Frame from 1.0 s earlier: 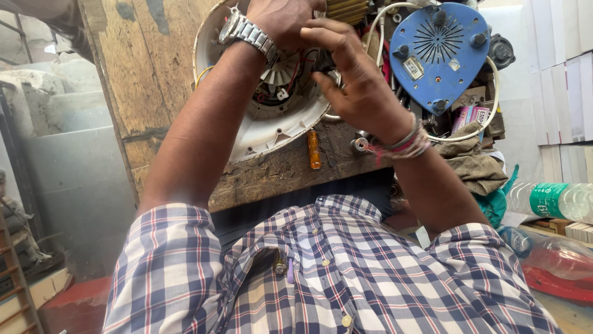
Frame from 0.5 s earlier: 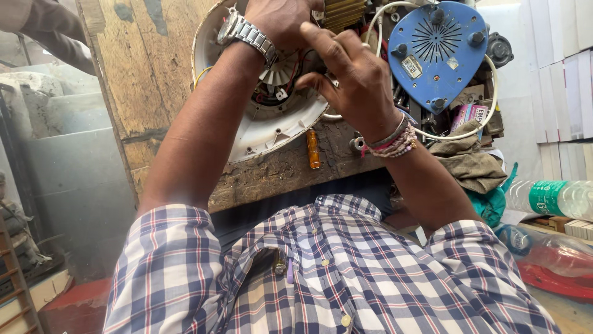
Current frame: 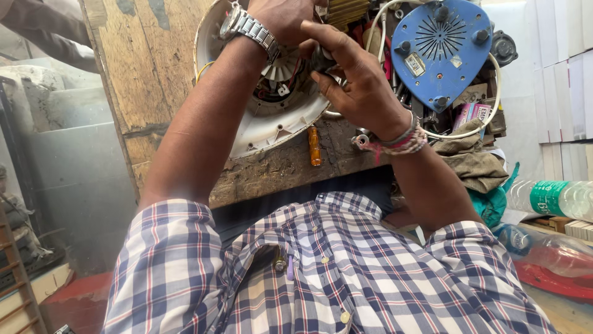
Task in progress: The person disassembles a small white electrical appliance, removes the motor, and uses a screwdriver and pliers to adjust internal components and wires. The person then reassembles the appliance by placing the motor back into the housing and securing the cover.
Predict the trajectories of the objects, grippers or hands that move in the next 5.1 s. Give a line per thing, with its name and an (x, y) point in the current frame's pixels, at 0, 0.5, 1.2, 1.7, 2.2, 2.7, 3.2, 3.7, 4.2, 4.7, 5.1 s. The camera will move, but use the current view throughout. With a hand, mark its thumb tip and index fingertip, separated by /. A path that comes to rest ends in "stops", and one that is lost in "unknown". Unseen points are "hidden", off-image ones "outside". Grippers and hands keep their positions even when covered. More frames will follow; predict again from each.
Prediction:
black-handled screwdriver: (318, 56) hidden hidden (319, 53) (319, 54) (319, 54) (322, 52) (325, 49) stops
left hand: (320, 35)/(324, 4) (330, 34)/(319, 5) (327, 35)/(312, 11) (318, 35)/(323, 2) (320, 27)/(323, 2) (314, 40)/(321, 5) (319, 31)/(323, 2) (320, 42)/(325, 9) stops
right hand: (305, 74)/(309, 26) (306, 86)/(306, 34) (316, 78)/(320, 21) (308, 79)/(313, 21) (311, 75)/(309, 18) (306, 79)/(309, 22) (313, 79)/(314, 20) (305, 75)/(320, 19) (315, 78)/(314, 21) (310, 71)/(319, 19) (316, 72)/(320, 25)

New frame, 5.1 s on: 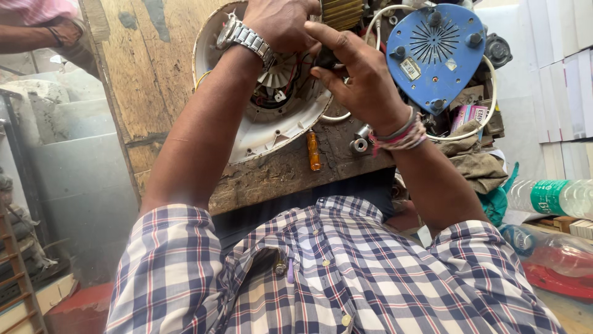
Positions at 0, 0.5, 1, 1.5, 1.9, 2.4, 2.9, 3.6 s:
white appliance housing with motor: (266, 82) (266, 82) (265, 84) (265, 84) (265, 84) (262, 78) (255, 75) (255, 75)
black-handled screwdriver: (322, 55) (321, 59) (320, 63) (319, 66) (325, 57) (335, 50) (417, 93) (376, 93)
left hand: (316, 42)/(316, 18) (318, 45)/(317, 15) (319, 43)/(316, 11) (314, 39)/(312, 12) (320, 43)/(311, 22) (330, 34)/(309, 26) unknown
right hand: (312, 78)/(314, 34) (312, 80)/(312, 32) (306, 86)/(303, 38) (309, 86)/(306, 41) (308, 71)/(317, 26) (316, 61)/(340, 15) (416, 116)/(427, 109) (320, 155)/(317, 145)

